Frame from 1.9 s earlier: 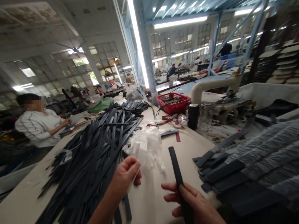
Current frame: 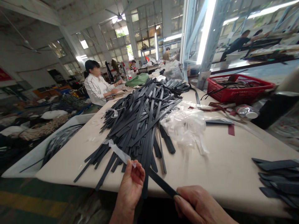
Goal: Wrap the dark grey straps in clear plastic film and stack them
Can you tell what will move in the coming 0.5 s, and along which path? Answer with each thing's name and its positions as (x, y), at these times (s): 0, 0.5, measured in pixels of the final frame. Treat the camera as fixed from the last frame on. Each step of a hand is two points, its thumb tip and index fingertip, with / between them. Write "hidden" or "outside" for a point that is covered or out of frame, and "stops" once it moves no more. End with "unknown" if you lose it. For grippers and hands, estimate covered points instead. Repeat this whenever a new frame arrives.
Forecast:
dark grey strap: (168, 189) (158, 182)
right hand: (173, 195)/(183, 216) (164, 189)/(175, 203)

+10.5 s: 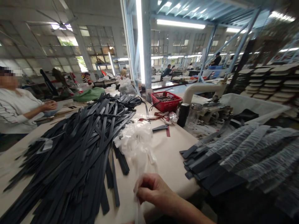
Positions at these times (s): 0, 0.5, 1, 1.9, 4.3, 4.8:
clear plastic sleeve: (138, 199) outside hidden outside outside outside
right hand: (138, 193)/(135, 192) (131, 177)/(129, 179) (107, 179)/(104, 185) outside unknown

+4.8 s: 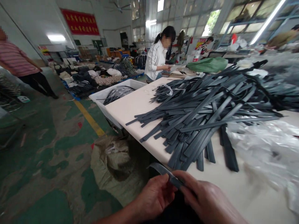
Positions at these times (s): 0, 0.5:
dark grey strap: (176, 181) (180, 188)
left hand: (167, 173)/(169, 176) (162, 170)/(166, 172)
right hand: (182, 185)/(173, 177) (196, 199)/(177, 193)

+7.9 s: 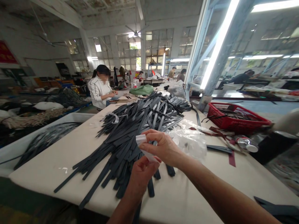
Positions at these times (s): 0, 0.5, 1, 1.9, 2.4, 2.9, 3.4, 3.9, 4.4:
clear plastic sleeve: (146, 149) (150, 147) (143, 161) (137, 176) outside outside outside outside outside
dark grey strap: hidden hidden hidden hidden hidden hidden (124, 176) (122, 181) (123, 184)
left hand: (160, 161)/(160, 160) (145, 184)/(152, 180) (134, 206)/(138, 203) outside unknown
right hand: (140, 146)/(143, 150) (153, 117)/(156, 120) (151, 119)/(154, 121) (139, 118)/(143, 120) (108, 129)/(102, 130) (137, 151)/(135, 153) (90, 205)/(92, 210) (85, 209)/(89, 214) (79, 220)/(85, 223)

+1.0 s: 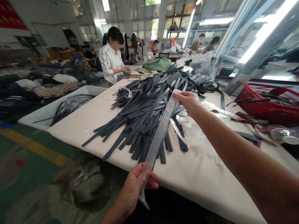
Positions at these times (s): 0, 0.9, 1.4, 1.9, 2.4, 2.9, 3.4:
clear plastic sleeve: (160, 135) (153, 146) (89, 178) outside (69, 191) (79, 186) (80, 188)
dark grey strap: hidden hidden hidden hidden (141, 144) (139, 148) (139, 150)
left hand: (149, 168)/(152, 166) (147, 213)/(150, 216) unknown
right hand: (173, 94)/(175, 96) (159, 91)/(162, 95) (125, 100)/(120, 100) (152, 125)/(150, 127) (112, 160)/(114, 164) (109, 162)/(112, 166) (104, 168)/(109, 171)

